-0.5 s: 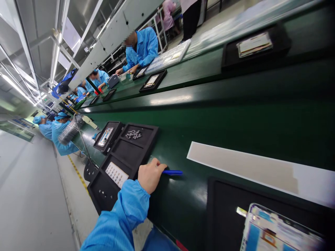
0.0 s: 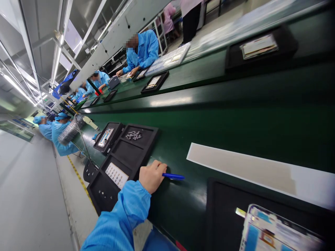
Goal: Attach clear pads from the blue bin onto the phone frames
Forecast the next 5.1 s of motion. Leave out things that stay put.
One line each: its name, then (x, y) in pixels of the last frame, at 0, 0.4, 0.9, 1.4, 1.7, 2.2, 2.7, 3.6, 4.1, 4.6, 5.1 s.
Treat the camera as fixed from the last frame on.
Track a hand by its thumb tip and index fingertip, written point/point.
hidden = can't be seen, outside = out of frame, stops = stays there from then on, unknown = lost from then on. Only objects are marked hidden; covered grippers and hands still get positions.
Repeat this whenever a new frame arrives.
blue pen-shaped tool: (172, 176) (172, 172) (240, 185) (234, 190) (212, 200) (213, 190) (218, 189) (209, 188) (227, 182) (237, 192) (250, 200)
left hand: (164, 169)/(166, 166) (192, 178)/(196, 178) (329, 224)/(270, 216) (273, 196)/(274, 213) (226, 194)/(252, 220) (225, 182)/(245, 212) (234, 180)/(247, 209) (235, 182)/(239, 200) (254, 193)/(240, 183) (259, 203)/(257, 196) (273, 211)/(279, 211)

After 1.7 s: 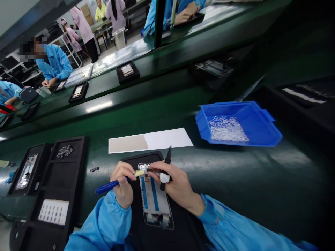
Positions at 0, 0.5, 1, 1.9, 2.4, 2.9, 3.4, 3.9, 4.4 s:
blue pen-shaped tool: (115, 183) (116, 175) (118, 173) (115, 175) (123, 162) (129, 165) (133, 167) (135, 168) (143, 171)
black tweezers with white pad: (166, 169) (166, 170) (165, 169) (260, 127) (165, 158) (160, 162) stops
left hand: (117, 175)/(134, 180) (118, 165)/(133, 177) (120, 162)/(132, 175) (122, 162)/(129, 171) (133, 162)/(129, 159) (137, 166)/(136, 162) (141, 167)/(142, 166) (143, 167)/(145, 166) (150, 169)/(151, 168)
right hand: (154, 171)/(151, 168) (154, 170)/(150, 168) (156, 172)/(152, 166) (235, 129)/(244, 118) (169, 163)/(157, 159) (166, 169)/(154, 165) (166, 169)/(155, 165) (163, 168)/(155, 165) (163, 167)/(155, 165)

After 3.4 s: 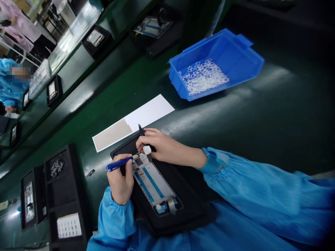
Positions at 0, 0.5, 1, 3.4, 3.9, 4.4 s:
black tray holding a phone frame: (155, 185) (155, 185) (155, 185) (155, 185) (155, 185) (148, 186)
blue pen-shaped tool: (120, 163) (121, 164) (129, 164) hidden hidden (127, 148)
black tweezers with white pad: (145, 144) (145, 144) (146, 145) hidden hidden (158, 139)
left hand: (128, 160)/(129, 157) (129, 159)/(131, 156) (135, 159)/(137, 156) unknown

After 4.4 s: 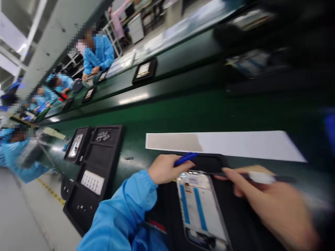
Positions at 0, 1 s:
black tray holding a phone frame: (202, 209) (210, 210)

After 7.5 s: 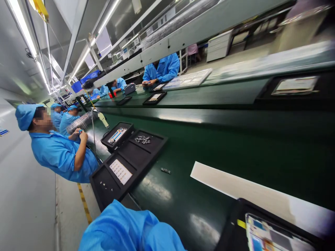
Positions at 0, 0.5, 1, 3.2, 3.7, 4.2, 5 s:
blue pen-shaped tool: hidden hidden hidden (198, 181) (256, 202) (208, 179) (227, 196)

